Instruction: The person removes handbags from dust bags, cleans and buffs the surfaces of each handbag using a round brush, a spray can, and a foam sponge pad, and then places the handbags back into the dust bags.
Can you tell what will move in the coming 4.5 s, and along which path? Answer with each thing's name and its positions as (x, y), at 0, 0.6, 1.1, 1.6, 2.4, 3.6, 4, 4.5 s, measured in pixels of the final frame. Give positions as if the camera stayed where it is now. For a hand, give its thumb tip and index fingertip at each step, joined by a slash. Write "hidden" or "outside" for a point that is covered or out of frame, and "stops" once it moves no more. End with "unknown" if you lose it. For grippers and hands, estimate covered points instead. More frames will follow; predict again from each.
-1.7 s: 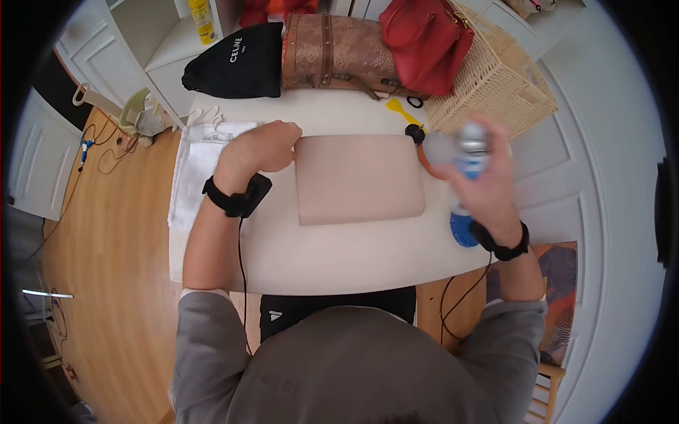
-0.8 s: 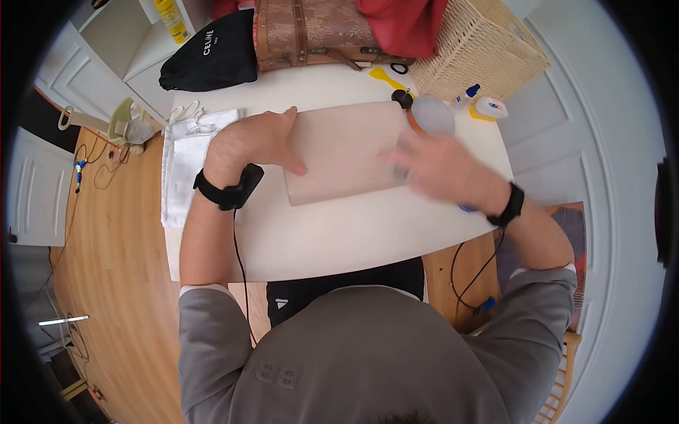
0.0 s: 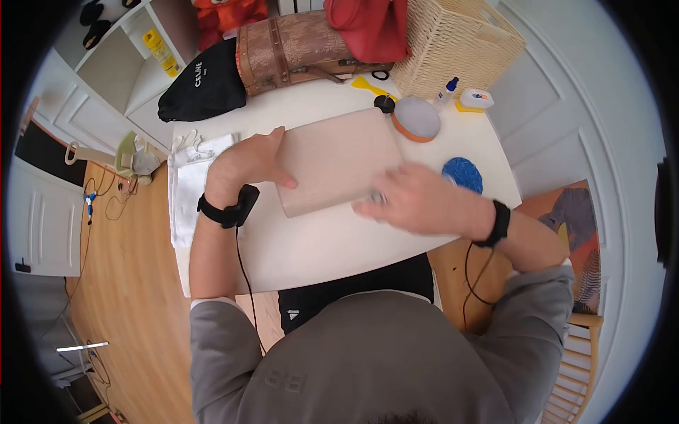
beige clutch handbag with gold clasp: (339, 161) (333, 155) (344, 141) (321, 108) (319, 103) (309, 102) (314, 102) (317, 102)
white and blue spray can: (382, 197) (390, 190) (424, 162) (402, 116) (367, 153) (344, 99) (347, 107) (483, 119)
left hand: (288, 188)/(279, 138) (310, 219)/(311, 147) (298, 178)/(311, 119) (269, 92)/(267, 91) (290, 111)/(268, 86) (286, 113)/(266, 84) stops
right hand: (389, 209)/(365, 205) (391, 190)/(363, 175) (414, 162)/(410, 126) (386, 103)/(396, 71) (365, 142)/(349, 116) (331, 110)/(318, 76) (344, 105)/(333, 79) (475, 108)/(490, 87)

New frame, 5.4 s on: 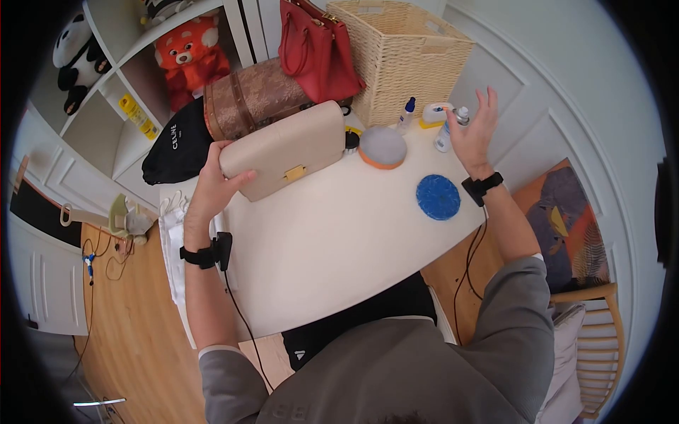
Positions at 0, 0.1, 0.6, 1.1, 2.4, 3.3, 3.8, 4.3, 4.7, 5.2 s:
beige clutch handbag with gold clasp: (284, 151) (284, 150) (278, 157) (274, 180) (275, 183) (285, 179) (294, 166) (286, 176) (277, 173) (278, 187)
gray and orange round sponge pad: (382, 147) (382, 147) (378, 146) (370, 144) (368, 164) stops
round black brush with white bristles: (351, 140) (351, 140) (351, 140) (351, 140) (340, 107) (335, 118) (223, 212) (358, 117) (326, 141) (336, 130)
left hand: (255, 172)/(234, 145) (255, 172)/(235, 145) (249, 181)/(227, 160) (231, 217)/(222, 177) (235, 217)/(226, 184) (249, 213)/(241, 185) (246, 225)/(244, 180) (244, 217)/(239, 179) (253, 204)/(245, 150) (245, 204)/(240, 168)
right hand: (453, 110)/(477, 91) (436, 112)/(451, 87) (385, 163)/(395, 145) (365, 162)/(384, 142) (341, 116)/(339, 100) (339, 123)/(336, 103) (234, 222)/(211, 203) (365, 128)/(367, 105) (335, 152)/(336, 131) (345, 146)/(350, 114)

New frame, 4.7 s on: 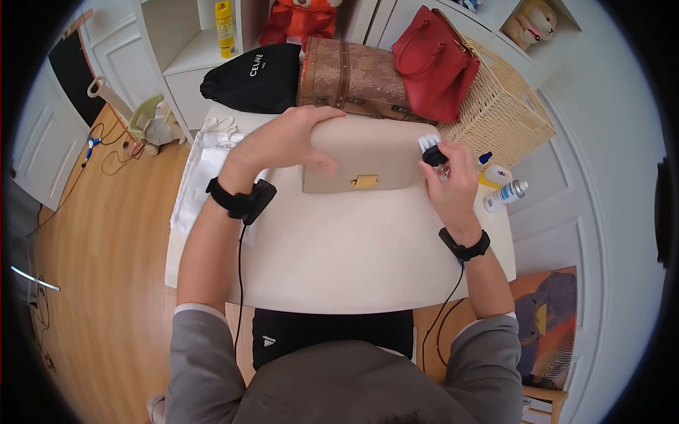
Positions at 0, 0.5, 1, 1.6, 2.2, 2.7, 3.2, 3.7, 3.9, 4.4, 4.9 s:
beige clutch handbag with gold clasp: (369, 154) (363, 167) (359, 164) (360, 161) (358, 161) (353, 150) (348, 164) (343, 161) (358, 157) (357, 162) (361, 163)
round black brush with white bristles: (432, 152) (454, 147) (431, 148) (396, 225) (373, 211) (355, 171) (361, 129) (334, 123) (299, 174) (307, 127) (339, 226)
left hand: (329, 169)/(348, 115) (323, 166)/(332, 128) (322, 162)/(329, 127) (327, 150)/(331, 119) (325, 148)/(331, 119) (324, 147)/(331, 120) (319, 103)/(331, 121) (304, 85)/(325, 114) (301, 84)/(324, 114) (295, 76)/(321, 110) (333, 148)/(324, 126)
right hand: (425, 164)/(440, 147) (444, 164)/(463, 140) (422, 163)/(438, 143) (398, 235)/(396, 219) (377, 225)/(376, 207) (359, 180)/(363, 165) (359, 149)/(366, 128) (329, 144)/(337, 122) (300, 189)/(298, 177) (306, 144)/(302, 123) (347, 234)/(341, 222)

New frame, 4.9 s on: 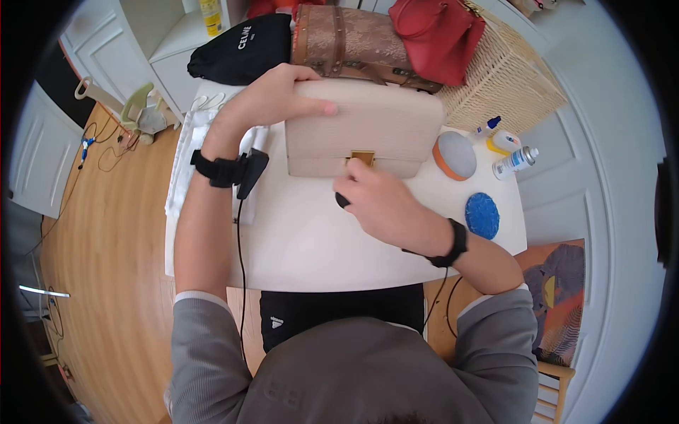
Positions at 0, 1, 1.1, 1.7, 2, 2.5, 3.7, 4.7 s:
beige clutch handbag with gold clasp: (363, 127) (391, 138) (390, 143) (350, 149) (357, 146) (326, 135) (360, 151) (367, 147)
round black brush with white bristles: (343, 196) (420, 80) (433, 77) (387, 82) (407, 81) (400, 153) (387, 117) (358, 200)
left hand: (331, 112)/(320, 91) (422, 155)/(393, 135) (411, 154)/(391, 143) (352, 141)/(326, 90) (347, 136)/(362, 85) (307, 112)/(309, 83) (352, 114)/(339, 95) (346, 112)/(343, 99)
right hand: (352, 204)/(345, 192) (417, 88)/(419, 69) (429, 85)/(433, 68) (389, 94)/(395, 70) (409, 94)/(412, 76) (405, 154)/(395, 140) (390, 132)/(392, 108) (365, 202)/(356, 191)

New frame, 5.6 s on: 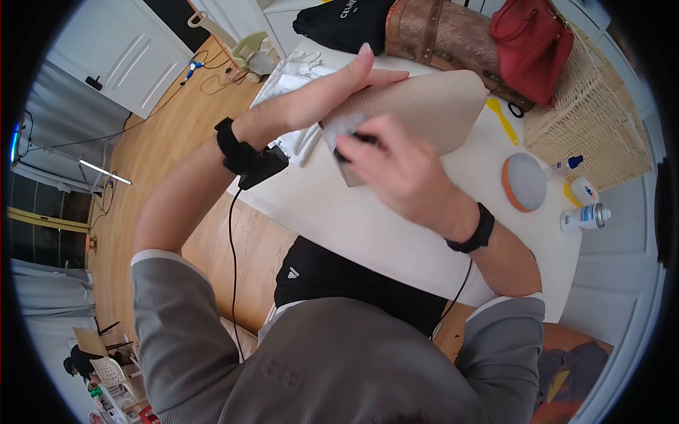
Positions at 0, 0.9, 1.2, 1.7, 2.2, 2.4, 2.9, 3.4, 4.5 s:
beige clutch handbag with gold clasp: (403, 119) (399, 113) (399, 113) (405, 116) (415, 107) (396, 109) (389, 103) (392, 102) (385, 105)
round black brush with white bristles: (350, 141) (375, 174) (467, 68) (486, 68) (367, 141) (478, 73) (398, 115) (364, 155) (426, 124)
left hand: (365, 50)/(403, 76) (376, 63)/(391, 65) (372, 63)/(390, 62) (381, 68)/(392, 67) (384, 68)/(394, 68) (374, 79)/(376, 61) (370, 83)/(372, 59) (366, 80)/(371, 62) (367, 81)/(368, 58)
right hand: (362, 164)/(346, 143) (385, 173)/(379, 158) (467, 80)/(478, 62) (482, 73)/(493, 59) (374, 156)/(374, 131) (461, 80)/(472, 64) (398, 130)/(402, 109) (378, 160)/(377, 140) (436, 130)/(431, 112)

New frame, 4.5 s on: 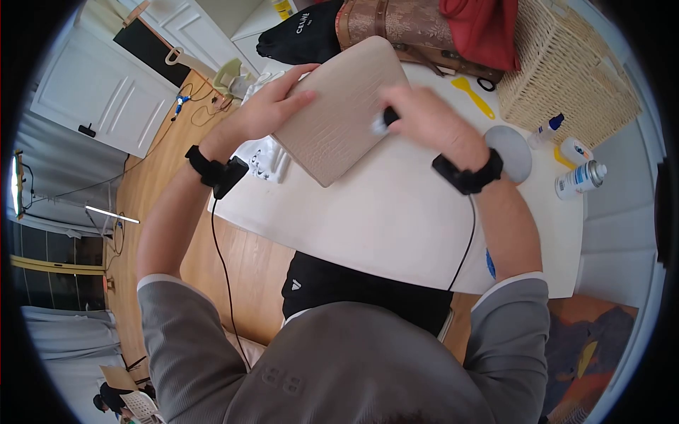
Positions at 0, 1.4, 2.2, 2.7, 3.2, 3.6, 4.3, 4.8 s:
beige clutch handbag with gold clasp: (339, 109) (353, 115) (356, 113) (350, 110) (358, 108) (339, 128) (377, 120) (391, 117)
round black brush with white bristles: (387, 119) (435, 46) (425, 60) (342, 109) (417, 29) (287, 28) (433, 194) (467, 206)
left hand: (315, 91)/(317, 68) (320, 85)/(332, 70) (337, 93)/(333, 75) (321, 84)/(326, 69) (338, 124)/(331, 73) (335, 129)/(335, 80) (355, 131)/(389, 93) (375, 151)/(429, 112)
right hand: (398, 123)/(390, 105) (420, 51)/(430, 37) (431, 66)/(434, 48) (341, 135)/(338, 107) (416, 48)/(423, 27) (307, 52)/(296, 15) (430, 204)/(430, 170) (463, 223)/(463, 184)

